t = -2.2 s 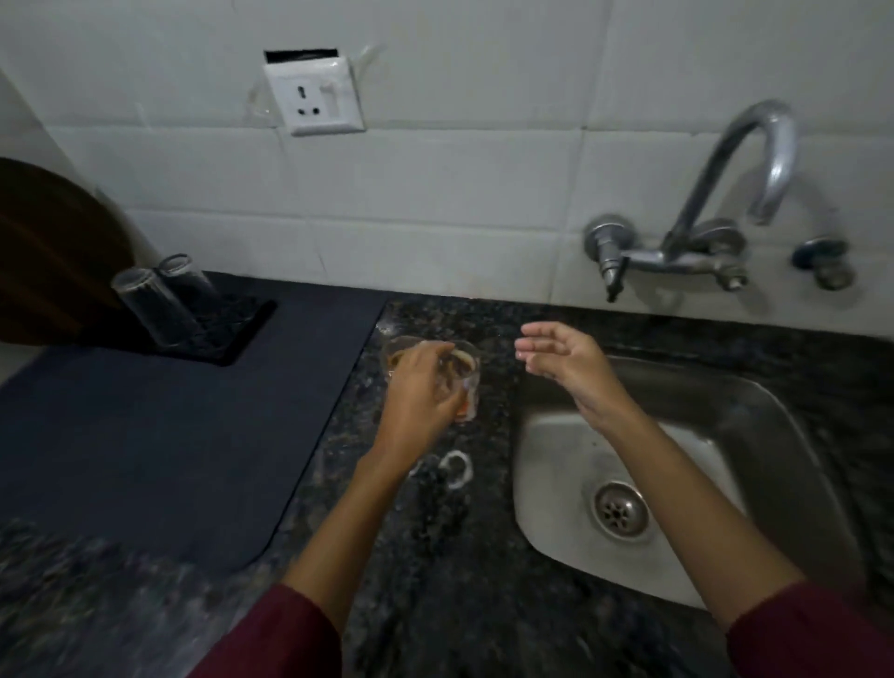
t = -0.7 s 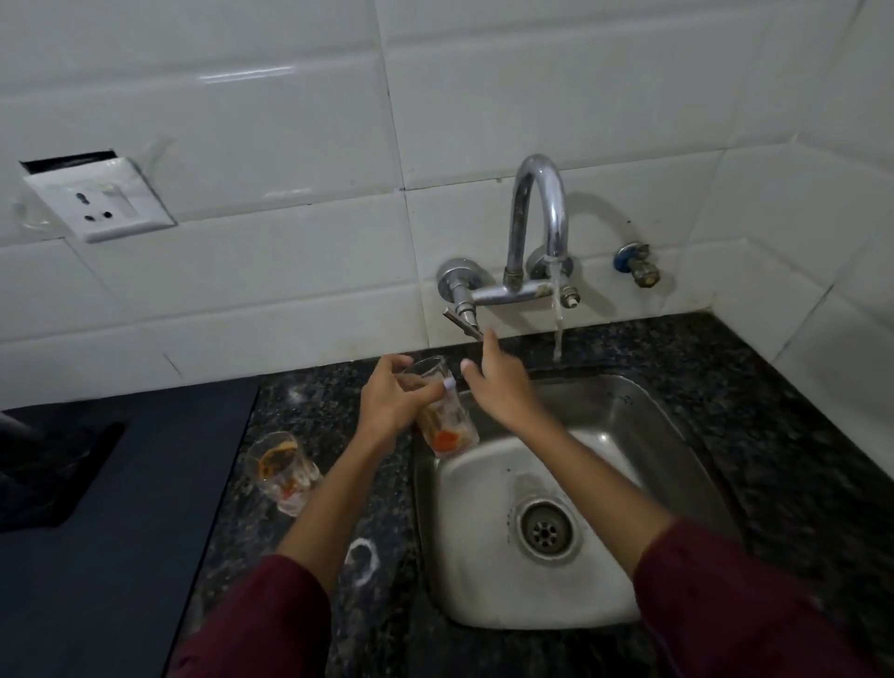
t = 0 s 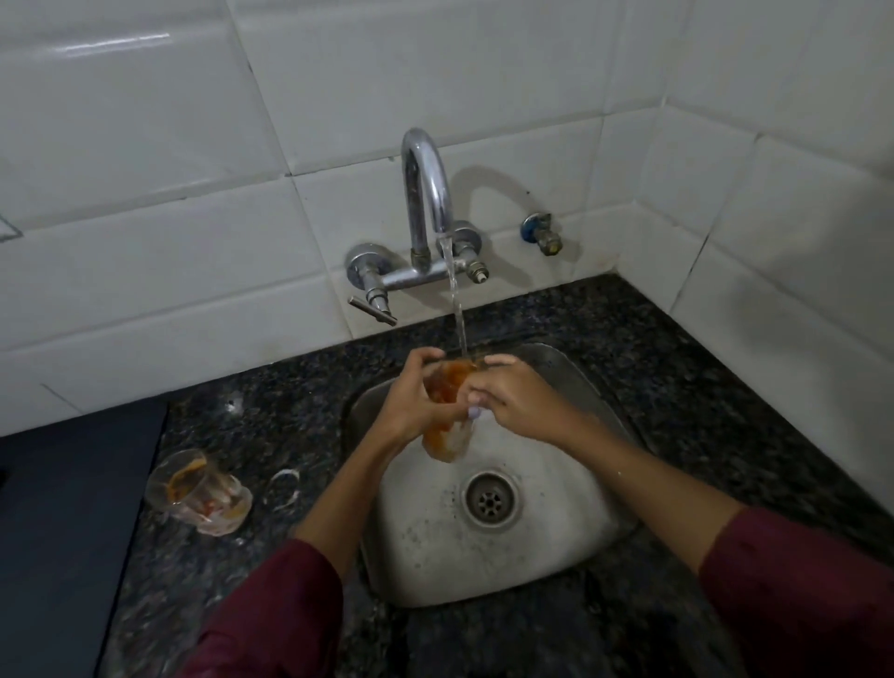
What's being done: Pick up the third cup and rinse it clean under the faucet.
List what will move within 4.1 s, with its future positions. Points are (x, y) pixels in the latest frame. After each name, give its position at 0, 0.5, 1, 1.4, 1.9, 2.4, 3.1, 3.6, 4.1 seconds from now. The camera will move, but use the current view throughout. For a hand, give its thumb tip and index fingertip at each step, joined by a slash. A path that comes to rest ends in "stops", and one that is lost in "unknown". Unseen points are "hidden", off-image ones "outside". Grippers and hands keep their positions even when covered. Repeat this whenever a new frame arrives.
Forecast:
clear drinking glass: (448, 411) (429, 384) (439, 376) (436, 382) (432, 388) (450, 449) (449, 488) (451, 430) (442, 410)
left hand: (480, 411)/(447, 357) (415, 355)/(431, 363) (415, 351)/(422, 352) (414, 358)/(432, 363) (405, 360)/(424, 369) (439, 403)/(465, 433) (455, 451)/(480, 490) (470, 452)/(464, 425) (462, 427)/(463, 410)
right hand: (467, 396)/(461, 405) (434, 387)/(437, 383) (423, 361)/(422, 360) (420, 364)/(422, 363) (431, 362)/(427, 370) (448, 412)/(442, 423) (455, 447)/(447, 460) (459, 389)/(454, 416) (453, 361)/(446, 390)

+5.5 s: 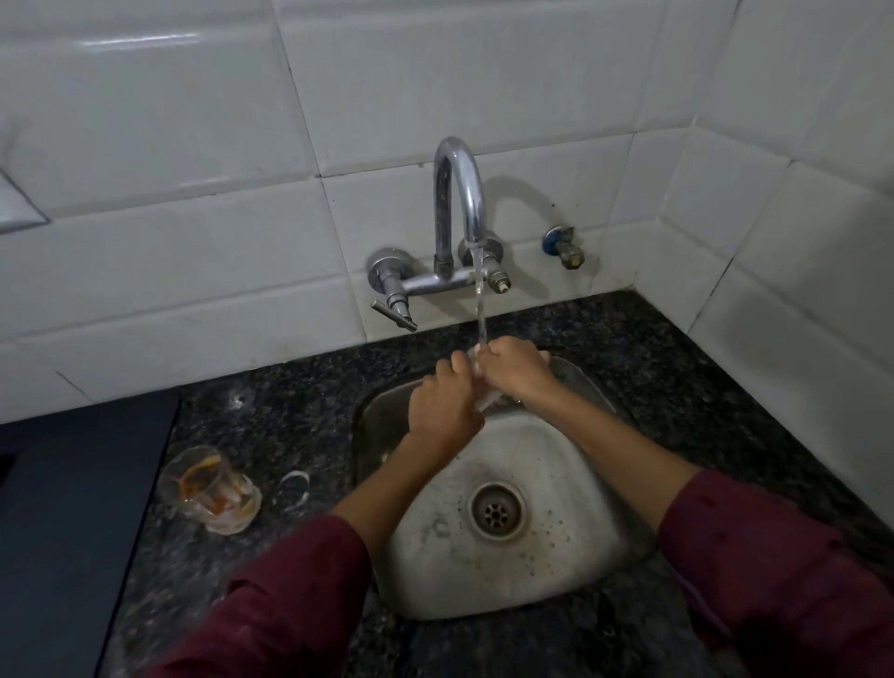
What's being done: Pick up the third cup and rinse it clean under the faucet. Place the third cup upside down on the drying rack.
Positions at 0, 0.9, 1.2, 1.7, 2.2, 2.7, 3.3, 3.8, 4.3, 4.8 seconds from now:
clear drinking glass: (475, 389) (499, 484) (491, 485) (476, 419) (485, 420) (480, 418) (492, 411) (488, 411) (483, 407) (496, 424)
left hand: (479, 411)/(461, 363) (520, 451)/(524, 468) (512, 454)/(519, 477) (447, 373)/(471, 386) (453, 370)/(467, 387) (468, 368)/(476, 389) (465, 380)/(501, 398) (515, 440)/(489, 383) (464, 412)/(442, 362) (403, 314)/(384, 298)
right hand: (474, 337)/(475, 361) (497, 434)/(493, 444) (496, 444)/(491, 450) (459, 454)/(497, 372) (464, 448)/(468, 369) (476, 458)/(477, 358) (478, 410)/(486, 373) (494, 417)/(489, 392) (461, 429)/(483, 375) (474, 441)/(493, 387)

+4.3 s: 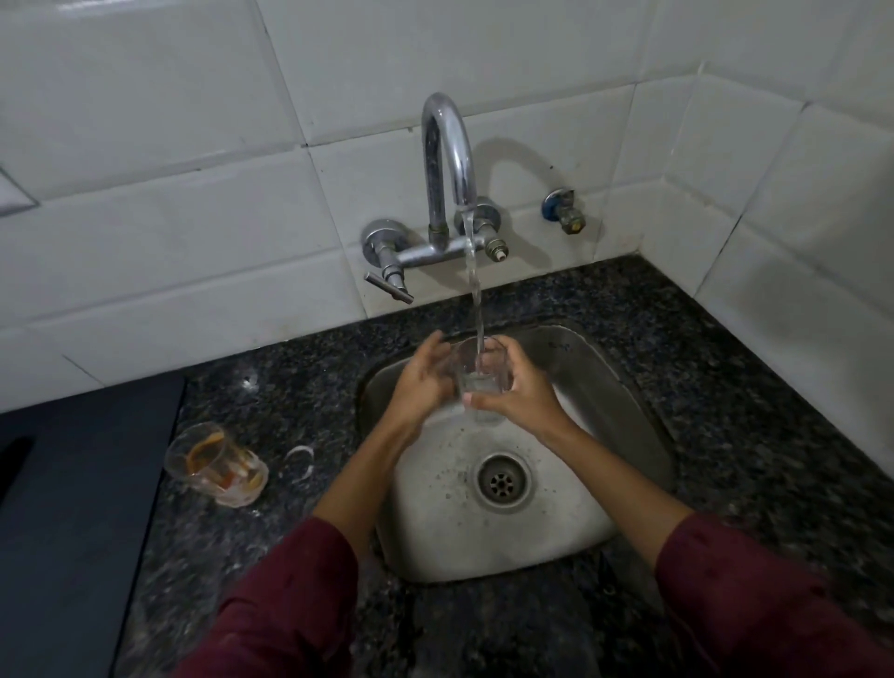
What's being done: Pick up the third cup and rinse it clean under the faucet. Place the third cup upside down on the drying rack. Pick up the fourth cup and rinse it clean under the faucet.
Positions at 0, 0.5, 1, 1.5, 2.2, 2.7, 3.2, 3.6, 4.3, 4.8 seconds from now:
clear drinking glass: (482, 377) (495, 394) (518, 424) (452, 398) outside outside outside outside stops
clear faceted drinking glass: (218, 466) (218, 466) (218, 466) (218, 466) (218, 466) (218, 466) (218, 466) (218, 466) (210, 460) (242, 436)
left hand: (462, 383)/(439, 334) (398, 286)/(378, 270) (471, 459)/(468, 390) (464, 431)/(434, 389) (39, 462)/outside outside outside outside (256, 453)/(161, 457) (270, 429)/(234, 439)
right hand: (458, 399)/(481, 345) (472, 410)/(490, 356) (528, 466)/(498, 411) (416, 409)/(398, 350) outside outside outside outside (358, 387)/(349, 380) (395, 345)/(402, 329)

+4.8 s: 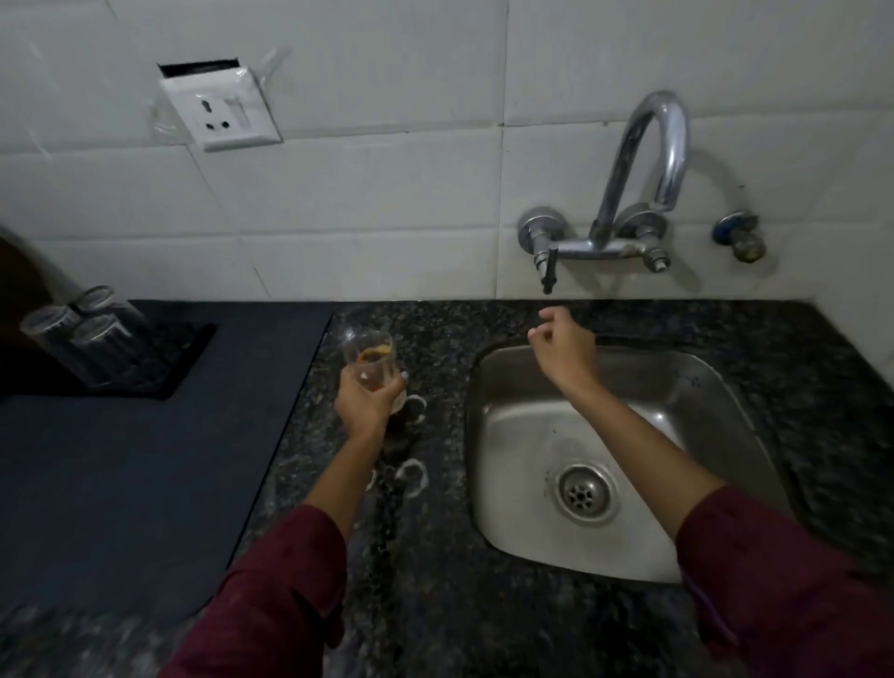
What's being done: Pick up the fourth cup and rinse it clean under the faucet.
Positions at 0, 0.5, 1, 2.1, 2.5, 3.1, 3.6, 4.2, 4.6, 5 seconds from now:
clear faceted drinking glass: (374, 370) (473, 317) (504, 351) (578, 364) (588, 364) (572, 374) (574, 384) (558, 444) (555, 440) (589, 388)
metal faucet lever handle: (549, 271) (546, 252) (543, 271) stops
left hand: (402, 371)/(370, 371) (502, 315)/(474, 299) (535, 353)/(508, 334) (565, 344)/(574, 348) (579, 336)/(583, 349) (558, 345)/(577, 350) (563, 364)/(578, 373) (566, 415)/(554, 430) (555, 410)/(548, 422) (577, 370)/(580, 387)
right hand: (534, 327)/(541, 314) (550, 269)/(552, 237) (550, 312)/(563, 262) (583, 351)/(583, 355) (592, 333)/(586, 340) (588, 384)/(592, 369) (595, 370)/(599, 371) (594, 434)/(587, 434) (594, 430)/(583, 437) (631, 374)/(615, 396)

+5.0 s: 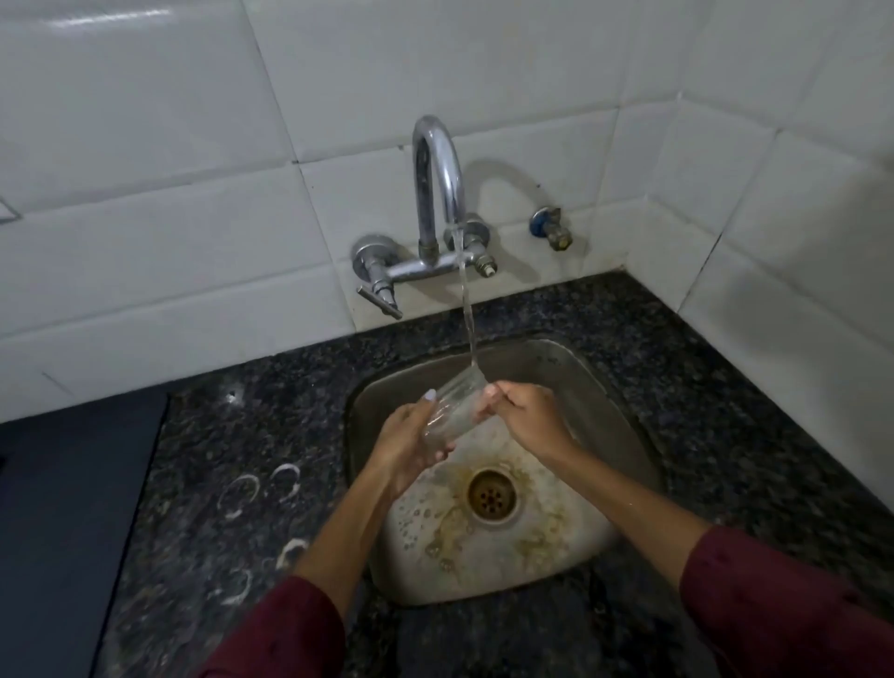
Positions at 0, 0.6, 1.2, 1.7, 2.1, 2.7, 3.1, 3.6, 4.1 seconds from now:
clear faceted drinking glass: (455, 405) (457, 399) (461, 401) (456, 404) (471, 407) (459, 492) (459, 483) (469, 401) (469, 401)
left hand: (437, 393)/(447, 406) (474, 438)/(449, 406) (488, 416)/(466, 383) (479, 408)/(482, 391) (493, 424)/(460, 374) (489, 456)/(485, 475) (459, 427)/(475, 460) (444, 349)/(463, 375) (444, 340)/(459, 369)
right hand: (485, 383)/(475, 409) (455, 353)/(457, 383) (470, 350)/(470, 373) (469, 353)/(466, 372) (470, 379)/(465, 385) (486, 447)/(480, 451) (495, 450)/(477, 451) (462, 442)/(454, 365) (468, 443)/(466, 348)

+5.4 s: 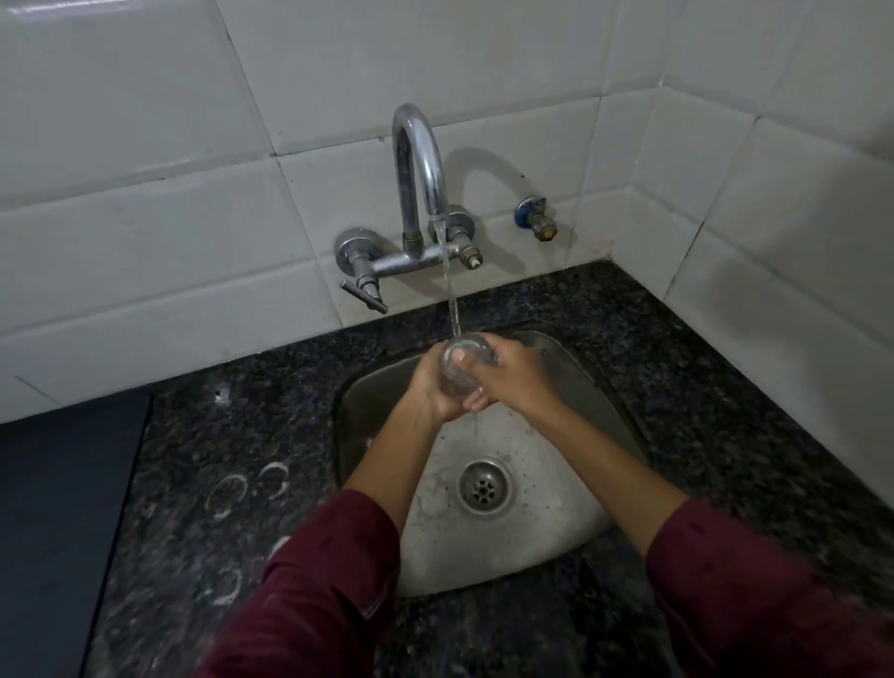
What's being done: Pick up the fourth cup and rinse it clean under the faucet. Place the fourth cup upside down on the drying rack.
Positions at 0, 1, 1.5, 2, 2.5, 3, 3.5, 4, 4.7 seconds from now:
clear faceted drinking glass: (467, 366) (454, 391) (482, 416) (524, 443) (529, 416) (502, 441) (345, 422) outside outside
left hand: (458, 347)/(486, 358) (481, 424)/(457, 372) (487, 420)/(492, 407) (447, 403)/(431, 403) (377, 287)/(356, 296) (475, 468)/(448, 384) (367, 435)/(339, 396) outside outside
right hand: (451, 353)/(459, 345) (446, 416)/(448, 363) (456, 392)/(462, 394) (510, 417)/(503, 453) (522, 392)/(509, 420) (493, 413)/(483, 436) (372, 421)/(358, 437) outside outside

